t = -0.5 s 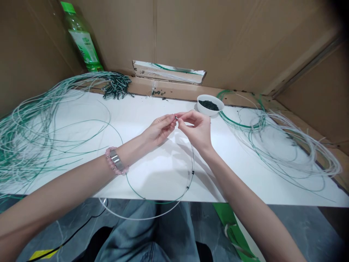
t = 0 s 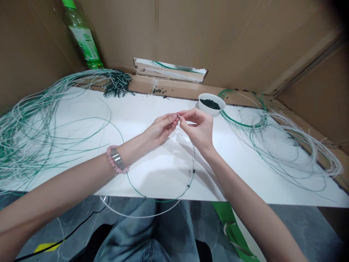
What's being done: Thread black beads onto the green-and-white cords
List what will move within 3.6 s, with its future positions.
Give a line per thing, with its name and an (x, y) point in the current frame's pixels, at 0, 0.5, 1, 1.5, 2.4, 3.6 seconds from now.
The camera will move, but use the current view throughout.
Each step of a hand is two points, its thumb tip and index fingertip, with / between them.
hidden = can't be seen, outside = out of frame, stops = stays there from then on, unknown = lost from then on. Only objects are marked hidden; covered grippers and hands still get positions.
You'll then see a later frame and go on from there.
left hand: (178, 114)/(179, 115) (180, 114)/(178, 118) (177, 111)/(177, 114) (178, 111)/(176, 116) (181, 114)/(178, 117) (182, 121)/(180, 123)

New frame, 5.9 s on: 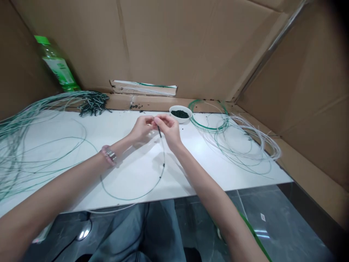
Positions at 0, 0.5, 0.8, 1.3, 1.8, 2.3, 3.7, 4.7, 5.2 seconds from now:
green-and-white cord pair with black beads: (161, 175) (159, 178) (156, 179) (157, 179) (157, 180) (155, 179) stops
left hand: (163, 124)/(157, 126) (145, 126)/(145, 126) (145, 126)/(145, 126) (145, 127)/(145, 126) (148, 129)/(147, 128) (147, 129)/(144, 130) (149, 131)/(147, 131) (146, 130)/(139, 127) (146, 128)/(147, 127)
right hand: (154, 116)/(154, 120) (147, 126)/(149, 129) (147, 126)/(149, 128) (147, 127)/(149, 129) (147, 128)/(149, 130) (143, 126)/(148, 131) (144, 127)/(148, 130) (148, 128)/(150, 131) (145, 128)/(147, 130)

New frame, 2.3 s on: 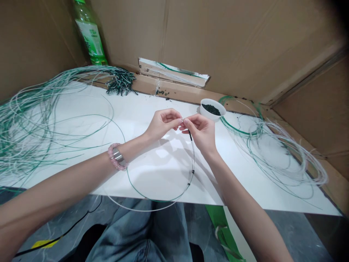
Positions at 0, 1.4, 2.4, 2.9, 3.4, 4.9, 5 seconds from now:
left hand: (186, 121)/(180, 122) (185, 124)/(181, 123) (183, 123)/(173, 118) (184, 121)/(182, 118) stops

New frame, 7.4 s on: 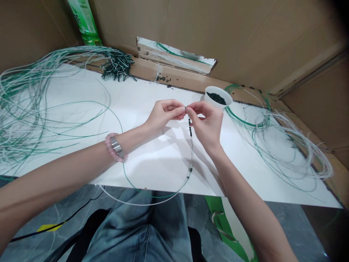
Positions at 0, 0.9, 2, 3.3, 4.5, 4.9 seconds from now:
right hand: (188, 109)/(187, 112) (190, 106)/(192, 108) stops

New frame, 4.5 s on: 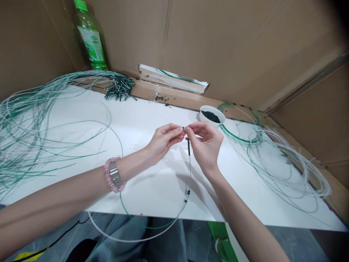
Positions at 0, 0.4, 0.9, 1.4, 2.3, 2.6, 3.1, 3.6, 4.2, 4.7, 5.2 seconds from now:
green-and-white cord pair with black beads: (186, 200) (186, 200) (186, 200) (189, 201) (184, 195) (184, 194) (184, 192) (185, 195) stops
left hand: (185, 128)/(182, 131) (185, 128)/(182, 131) (188, 130)/(184, 133) (189, 132)/(185, 134) (181, 128)/(179, 132) (179, 127)/(178, 131) (178, 126)/(176, 130) (183, 129)/(181, 129) (183, 131)/(181, 130) (185, 131)/(182, 132) (184, 127)/(179, 131)
right hand: (187, 128)/(189, 129) (187, 128)/(190, 129) (188, 129)/(189, 130) (188, 129)/(191, 131) (181, 133)/(185, 127) (179, 131)/(184, 126) (180, 132)/(181, 130) (182, 130)/(182, 133) (183, 129)/(184, 132) (182, 129)/(182, 126) (181, 131)/(182, 127)

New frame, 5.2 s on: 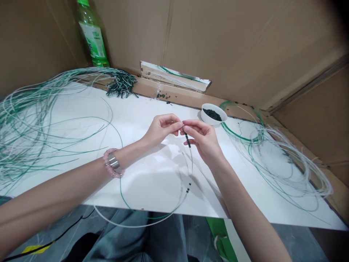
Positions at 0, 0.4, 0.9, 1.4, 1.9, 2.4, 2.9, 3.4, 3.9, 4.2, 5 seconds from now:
green-and-white cord pair with black beads: (188, 191) (189, 191) (187, 189) (187, 189) (184, 193) (184, 193) (181, 193) (182, 194) (182, 194) (182, 194) (182, 188)
right hand: (183, 127)/(184, 124) (185, 128)/(185, 124) (185, 127)/(186, 123) (185, 124)/(185, 124) (187, 124)/(187, 128) (192, 124)/(190, 128) (188, 130)/(186, 134) (187, 131)/(187, 136) (187, 130)/(186, 136) (187, 130)/(186, 136) (184, 127)/(183, 128)

